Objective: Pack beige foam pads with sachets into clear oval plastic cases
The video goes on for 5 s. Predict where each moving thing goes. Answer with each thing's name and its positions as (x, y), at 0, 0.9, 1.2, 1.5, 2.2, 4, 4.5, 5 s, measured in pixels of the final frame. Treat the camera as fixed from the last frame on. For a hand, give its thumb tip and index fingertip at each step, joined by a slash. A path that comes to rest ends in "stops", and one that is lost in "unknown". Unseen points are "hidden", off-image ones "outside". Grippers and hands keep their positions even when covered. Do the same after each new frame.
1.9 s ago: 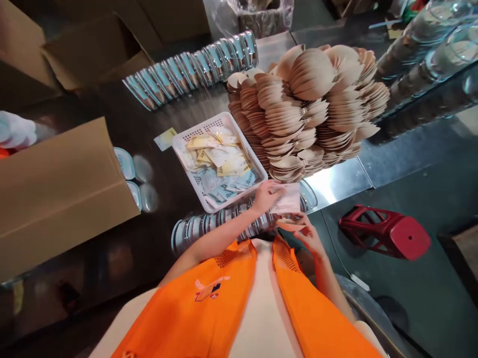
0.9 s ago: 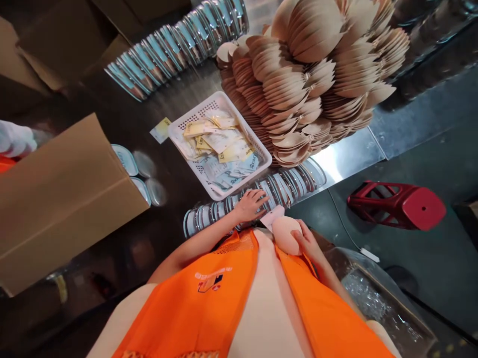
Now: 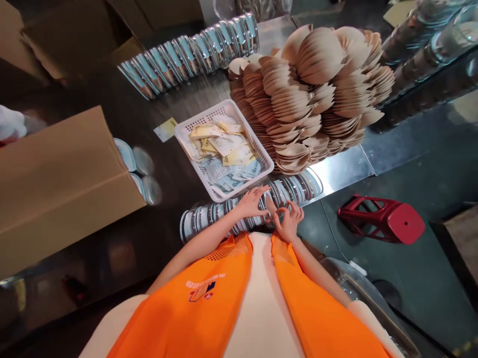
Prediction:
beige foam pad pair: hidden (302, 140) (327, 163) (285, 203) (278, 228) hidden hidden hidden
beige foam pad pair: hidden hidden hidden (303, 151) (303, 151) (317, 154) (283, 208) (270, 190)
white sachet: hidden hidden (251, 167) (258, 173) (269, 237) hidden hidden hidden
white sachet: hidden hidden hidden hidden hidden (243, 164) (279, 190) (256, 188)
left hand: (266, 212)/(270, 188) (246, 172)/(244, 173) (250, 172)/(255, 172) (253, 167)/(256, 168) (260, 215)/(261, 210) (234, 167)/(233, 165) (268, 187)/(271, 183) (259, 186)/(260, 178)
right hand: (276, 211)/(277, 208) (306, 138)/(311, 142) (328, 173)/(330, 161) (293, 219)/(290, 211) (284, 223)/(284, 208) (319, 170)/(319, 167) (291, 219)/(290, 219) (271, 185)/(273, 179)

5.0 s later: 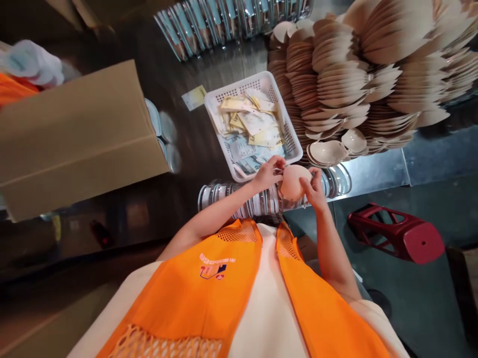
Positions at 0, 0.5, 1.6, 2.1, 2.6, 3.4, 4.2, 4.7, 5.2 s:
beige foam pad pair: (336, 149) (336, 149) (328, 151) (323, 179) hidden hidden hidden hidden hidden
beige foam pad pair: hidden hidden hidden (336, 148) (336, 148) (336, 148) (317, 155) (274, 164) (224, 197)
white sachet: hidden hidden (284, 149) (306, 170) hidden hidden hidden hidden hidden
left hand: (286, 175)/(288, 166) (250, 207)/(253, 184) (279, 151)/(278, 152) (308, 184)/(299, 160) (238, 209)/(245, 192) (246, 162)/(251, 156) unknown
right hand: (300, 176)/(301, 170) (254, 197)/(253, 189) (332, 155)/(328, 155) (335, 183)/(328, 173) unknown

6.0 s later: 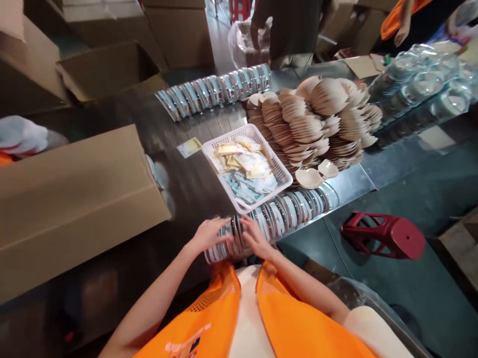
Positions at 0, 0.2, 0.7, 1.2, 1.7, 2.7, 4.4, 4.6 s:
beige foam pad pair: (316, 175) (316, 175) (320, 171) (286, 213) (262, 237) (202, 242) hidden (240, 257)
left hand: (230, 234)/(231, 219) (246, 197)/(252, 193) (252, 186)/(254, 186) (259, 193)/(265, 189) (254, 229)/(257, 228) (208, 250)/(216, 220) (213, 259)/(209, 228) (213, 258)/(214, 243)
right hand: (245, 232)/(239, 219) (292, 195)/(288, 186) (310, 187)/(308, 186) (297, 225)/(290, 228) (271, 229)/(275, 221) (208, 238)/(209, 224) (215, 257)/(218, 260) (250, 259)/(254, 254)

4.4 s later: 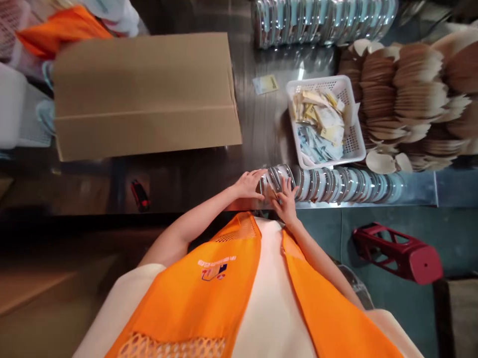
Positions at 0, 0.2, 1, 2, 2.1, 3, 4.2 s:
beige foam pad pair: hidden (306, 204) (299, 243) hidden hidden hidden hidden
row of clear oval plastic cases: (330, 185) (332, 185) (337, 188) (340, 189) (339, 187) (327, 190) (331, 194)
left hand: (264, 199)/(268, 173) (266, 198)/(270, 187) (262, 199)/(269, 195) (261, 199)/(264, 193) (261, 199)/(266, 194) (324, 210)/(330, 190) (375, 209)/(379, 182)
right hand: (273, 198)/(273, 201) (312, 210)/(312, 209) (303, 262)/(299, 230) (271, 200)/(271, 194) (270, 203)/(267, 197) (387, 216)/(379, 210) (373, 210)/(367, 211)

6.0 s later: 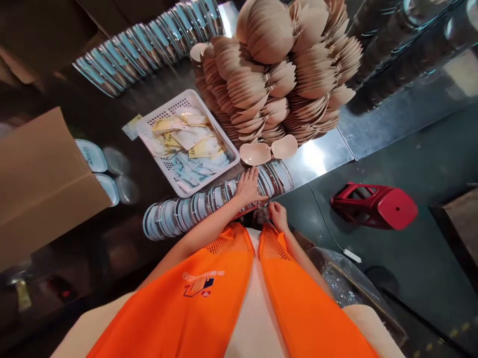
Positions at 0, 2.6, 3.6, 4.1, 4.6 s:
left hand: (266, 198)/(257, 170) (255, 208)/(256, 174) (241, 216)/(239, 182) (237, 215)/(229, 183) (237, 214)/(230, 183)
right hand: (271, 202)/(272, 208) (254, 207)/(255, 207) (255, 184)/(257, 189) (240, 210)/(241, 215) (230, 177)/(234, 184)

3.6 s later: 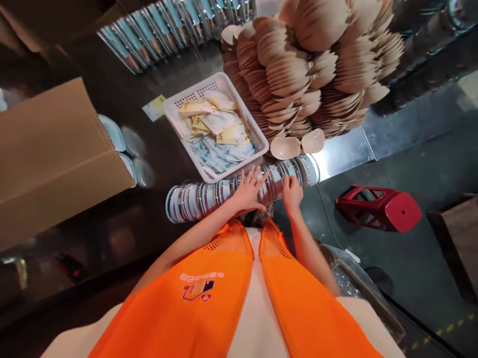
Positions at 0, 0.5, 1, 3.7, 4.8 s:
left hand: (265, 206)/(266, 172) (260, 205)/(255, 172) (260, 204)/(255, 173) (233, 214)/(231, 181) (212, 223)/(209, 191)
right hand: (282, 175)/(282, 181) (261, 200)/(261, 205) (256, 167)/(259, 174) (237, 208)/(241, 211) (237, 214)/(239, 215)

